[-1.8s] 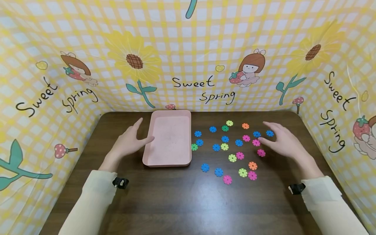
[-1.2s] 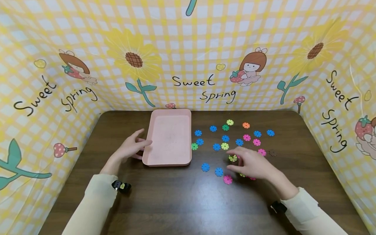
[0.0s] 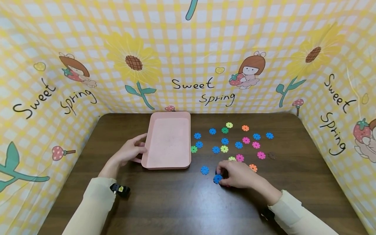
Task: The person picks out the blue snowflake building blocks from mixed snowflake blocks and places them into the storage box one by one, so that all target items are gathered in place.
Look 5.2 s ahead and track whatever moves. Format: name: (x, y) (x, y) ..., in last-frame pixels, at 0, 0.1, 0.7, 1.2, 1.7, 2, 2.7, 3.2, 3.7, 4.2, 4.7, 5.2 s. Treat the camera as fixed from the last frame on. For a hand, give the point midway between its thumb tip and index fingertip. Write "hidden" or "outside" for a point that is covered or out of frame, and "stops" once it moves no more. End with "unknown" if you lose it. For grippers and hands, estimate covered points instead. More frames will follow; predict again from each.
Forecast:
blue snowflake block: (217, 179) (217, 180) (214, 177) (200, 162) (178, 151) (166, 150) (161, 155) stops
right hand: (212, 178) (212, 178) (209, 174) (195, 159) (173, 149) (162, 148) (157, 151) (156, 149) (169, 152) (185, 158) (195, 167) (196, 169)

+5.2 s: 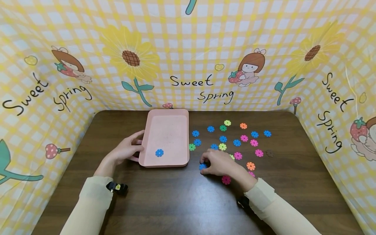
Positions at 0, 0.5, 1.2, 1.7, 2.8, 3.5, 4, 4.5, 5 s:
blue snowflake block: (203, 167) (206, 166) (207, 166) (208, 163) (184, 153) (162, 144) stops
right hand: (195, 168) (195, 166) (199, 166) (197, 165) (178, 151) (158, 141) (156, 142) (157, 140) (172, 134)

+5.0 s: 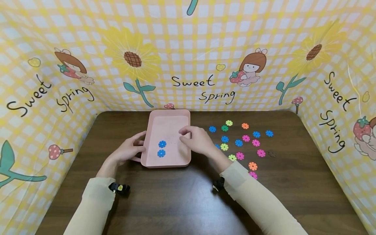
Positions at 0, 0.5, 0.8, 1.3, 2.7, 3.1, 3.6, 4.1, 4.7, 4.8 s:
blue snowflake block: (199, 143) (199, 143) (199, 143) (199, 143) (198, 139) (189, 135) (175, 132) (166, 134) stops
right hand: (174, 134) (189, 136) (192, 140) (191, 143) (192, 137) (183, 133) (170, 132) (162, 133) (159, 134) (159, 135)

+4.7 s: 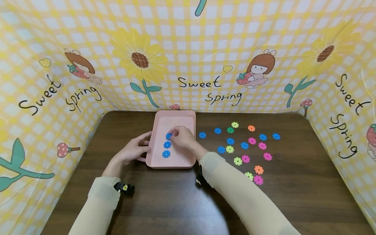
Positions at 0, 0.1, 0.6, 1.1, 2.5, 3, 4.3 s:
blue snowflake block: (203, 135) (203, 135) (203, 135) (203, 135) (203, 136) (203, 136) (194, 128)
right hand: (164, 135) (164, 135) (169, 129) (191, 124) (196, 135) (196, 136) (188, 126)

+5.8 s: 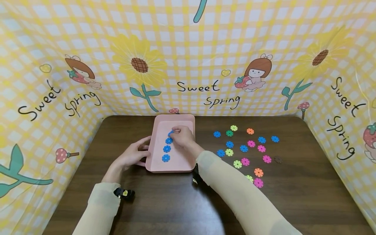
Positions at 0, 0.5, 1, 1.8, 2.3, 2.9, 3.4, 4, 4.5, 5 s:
blue snowflake block: (221, 153) (221, 153) (221, 153) (221, 153) (221, 153) (221, 153) (220, 153) (217, 155) (211, 151) (196, 141)
right hand: (165, 131) (166, 129) (186, 129) (211, 149) (214, 152) (214, 153) (214, 153) (212, 152) (206, 149) (191, 140)

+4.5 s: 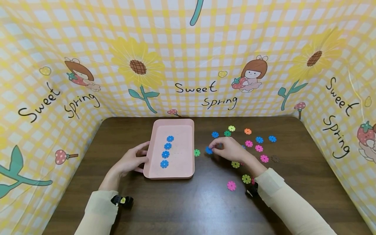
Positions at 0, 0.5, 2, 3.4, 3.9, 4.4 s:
blue snowflake block: (209, 151) (194, 141) (170, 132) stops
right hand: (204, 149) (189, 140) (165, 130) (207, 133) (218, 143) (218, 147)

